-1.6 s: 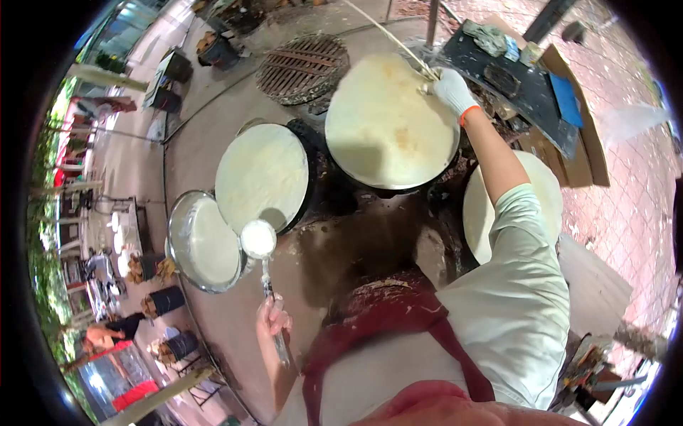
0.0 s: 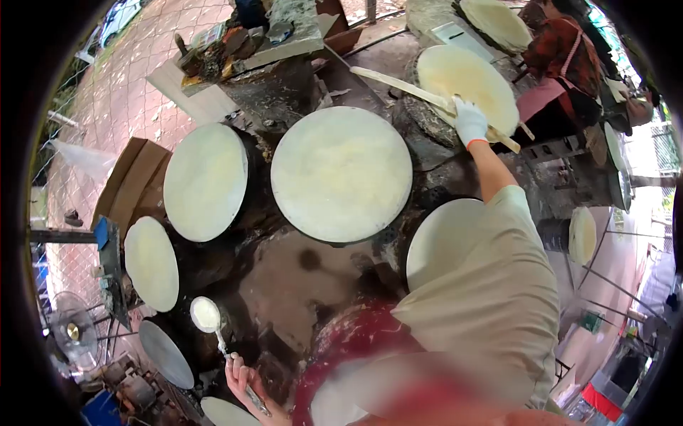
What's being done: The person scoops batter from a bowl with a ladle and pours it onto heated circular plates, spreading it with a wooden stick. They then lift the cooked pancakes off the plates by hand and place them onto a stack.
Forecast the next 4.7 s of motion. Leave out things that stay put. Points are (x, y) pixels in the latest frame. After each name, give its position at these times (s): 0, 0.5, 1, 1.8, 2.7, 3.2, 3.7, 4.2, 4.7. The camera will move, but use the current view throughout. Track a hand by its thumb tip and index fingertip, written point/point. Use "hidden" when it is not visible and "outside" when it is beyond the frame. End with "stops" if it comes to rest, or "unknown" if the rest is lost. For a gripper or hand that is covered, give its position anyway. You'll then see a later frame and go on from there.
metal ladle: (219, 335) (233, 410) outside outside outside outside (149, 380) (147, 370) (161, 400)
long wooden spreading stick: (432, 99) (389, 126) (270, 407) (300, 412) outside (228, 400) (150, 334) (150, 341) (147, 348)
thin round pancake: (467, 89) (418, 138) hidden hidden hidden hidden hidden hidden hidden
left hand: (226, 363)/(229, 362) (247, 420)/(250, 420) outside outside outside outside (153, 382)/(155, 379) (156, 369)/(157, 371) (173, 403)/(176, 402)
right hand: (459, 110)/(457, 99) (388, 154)/(392, 139) (289, 407)/(276, 402) (309, 412)/(303, 406) (299, 422)/(290, 418) (251, 399)/(243, 391) (167, 333)/(163, 325) (161, 345)/(163, 337) (155, 347)/(156, 342)

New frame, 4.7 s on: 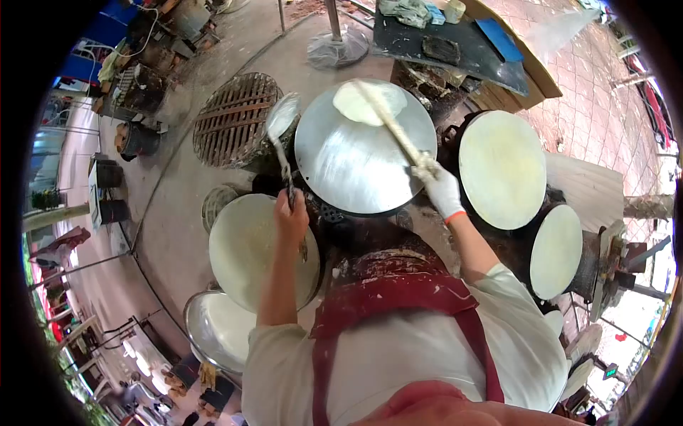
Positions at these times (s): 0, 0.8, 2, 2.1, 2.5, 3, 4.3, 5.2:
metal ladle: (282, 149) (278, 228) (285, 179) (291, 177) (334, 218) (240, 236) (327, 248) (350, 221)
long wooden spreading stick: (397, 130) (393, 120) (394, 134) (374, 115) (404, 170) (314, 202) (415, 142) (442, 141)
left hand: (295, 191)/(299, 196) (310, 251)/(314, 255) (302, 209)/(299, 210) (306, 209)/(300, 209) (340, 265)/(335, 262) (274, 278)/(276, 274) (353, 275)/(357, 277) (375, 253)/(378, 255)
right hand: (419, 169)/(421, 166) (430, 143)/(426, 141) (427, 127)/(413, 123) (417, 119)/(405, 116) (444, 167)/(434, 164) (327, 223)/(329, 227) (439, 180)/(443, 180) (450, 185)/(447, 177)

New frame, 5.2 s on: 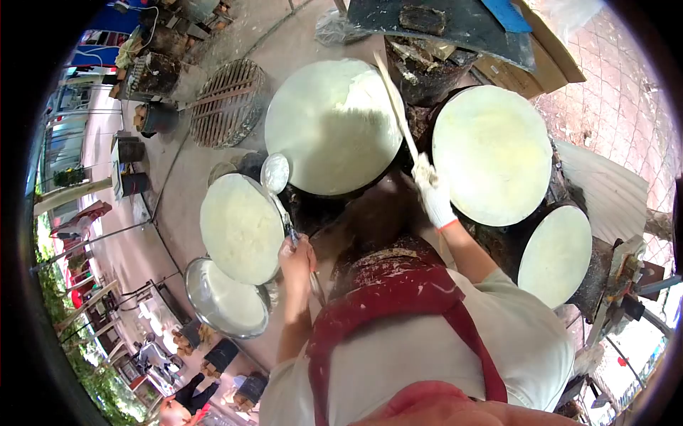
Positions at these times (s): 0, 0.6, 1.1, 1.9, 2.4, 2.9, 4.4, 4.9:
metal ladle: (281, 204) (333, 104) (326, 157) (289, 180) (302, 228) (246, 264) (207, 328) (207, 328)
long wooden spreading stick: (402, 119) (416, 136) (359, 192) (507, 155) (525, 89) (538, 111) (139, 140) (210, 147)
thin round pancake: (492, 155) (492, 155) (492, 155) (492, 155) (492, 155) (506, 168) (148, 148) (221, 113)
left hand: (305, 237)/(307, 240) (339, 124)/(338, 131) (332, 163)/(335, 166) (265, 205)/(267, 214) (286, 271)/(306, 266) (256, 298)/(243, 292) (218, 344)/(217, 344) (217, 346)/(213, 338)
right hand: (409, 169)/(410, 160) (430, 181)/(423, 181) (370, 204)/(366, 211) (502, 213)/(508, 208) (540, 131)/(542, 117) (557, 166)/(565, 149) (142, 119)/(136, 122) (221, 139)/(208, 131)

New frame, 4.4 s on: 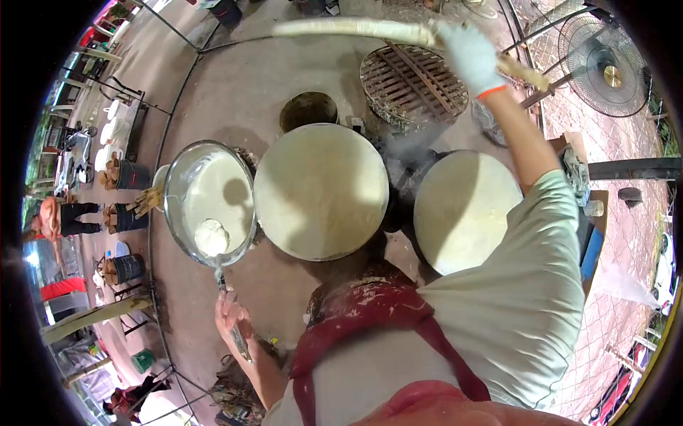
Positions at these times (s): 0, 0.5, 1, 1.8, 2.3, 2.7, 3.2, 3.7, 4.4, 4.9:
metal ladle: (219, 266) (212, 262) (202, 244) (227, 259) (125, 290) (121, 256) (368, 344) (528, 369) (561, 308) (552, 315)
long wooden spreading stick: (411, 34) (395, 111) (329, 156) (252, 290) (243, 316) (295, 292) (428, 367) (508, 381) (518, 361) (522, 350)
thin round pancake: (357, 29) (411, 88) stops
left hand: (218, 295)/(221, 298) (210, 291)/(215, 283) (204, 258)/(206, 261) (227, 270)/(229, 276) (129, 300)/(134, 304) (132, 267)/(140, 273) (348, 339)/(346, 350) (520, 371)/(513, 376) (536, 321)/(534, 321) (526, 335)/(521, 334)
right hand: (448, 39)/(439, 27) (412, 122)/(413, 102) (336, 217)/(344, 203) (263, 323)/(267, 321) (270, 359)/(270, 346) (299, 340)/(310, 328) (385, 392)/(398, 386) (477, 395)/(480, 392) (493, 373)/(492, 369) (504, 367)/(498, 364)

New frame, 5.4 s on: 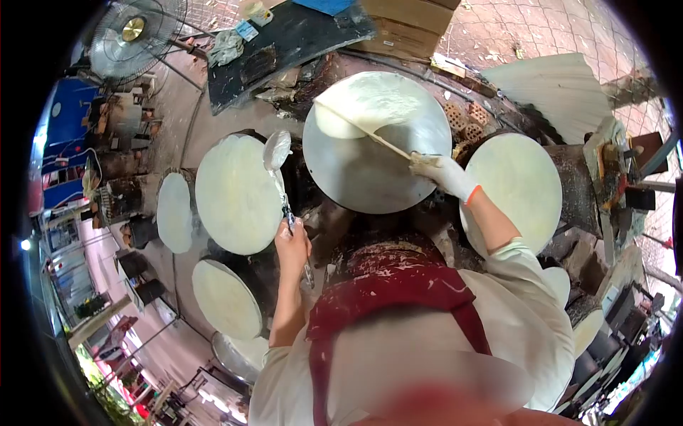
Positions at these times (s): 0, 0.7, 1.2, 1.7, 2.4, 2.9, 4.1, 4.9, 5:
metal ladle: (280, 183) (278, 174) (304, 178) (268, 203) (249, 241) (287, 247) (336, 212) (350, 179) (352, 186)
long wooden spreading stick: (376, 136) (380, 145) (384, 160) (347, 193) (351, 193) (414, 188) (434, 186) (404, 195) (426, 197)
left hand: (299, 218)/(302, 224) (293, 203)/(292, 211) (304, 223)/(297, 226) (284, 248)/(286, 249) (267, 273)/(270, 278) (310, 278)/(312, 281) (349, 240)/(350, 248) (354, 189)/(357, 195) (355, 196)/(360, 204)
right hand: (418, 169)/(413, 164) (423, 159)/(418, 157) (424, 165)/(428, 172) (354, 217)/(348, 227) (366, 232)/(378, 234) (428, 222)/(437, 222) (444, 217)/(438, 220) (407, 233)/(410, 221) (415, 238)/(421, 228)

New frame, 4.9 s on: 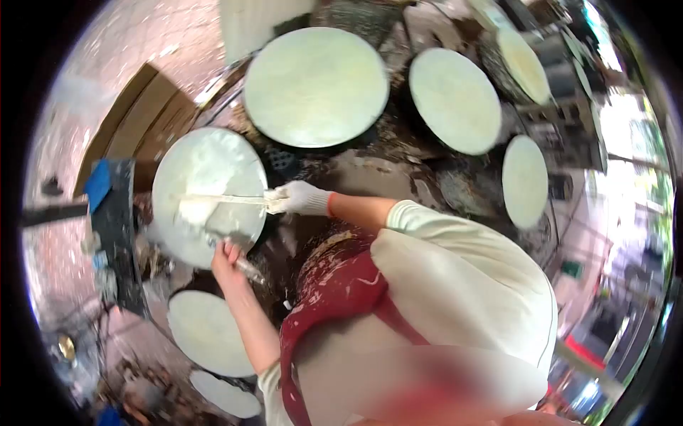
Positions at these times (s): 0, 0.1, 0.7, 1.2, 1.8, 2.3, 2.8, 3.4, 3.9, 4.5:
metal ladle: (209, 241) (211, 242) (193, 296) (320, 417) outside outside outside outside outside outside
long wooden spreading stick: (237, 199) (246, 179) (238, 222) (262, 251) (362, 405) outside (186, 394) (185, 380) (201, 402) (285, 395)
thin round pancake: (313, 393) (313, 393) (313, 393) (313, 393) (313, 393) outside (224, 400) stops
left hand: (219, 240)/(226, 240) (222, 242)/(229, 242) (214, 316)/(216, 312) (336, 414)/(338, 409) outside/(431, 423) (422, 425)/outside outside outside outside/(305, 425) outside
right hand: (272, 209)/(268, 201) (280, 204)/(280, 193) (279, 206)/(273, 196) (301, 230)/(291, 226) (357, 400)/(348, 407) outside (200, 396)/(198, 389) (198, 382)/(196, 378) (206, 405)/(205, 401) (306, 380)/(301, 379)

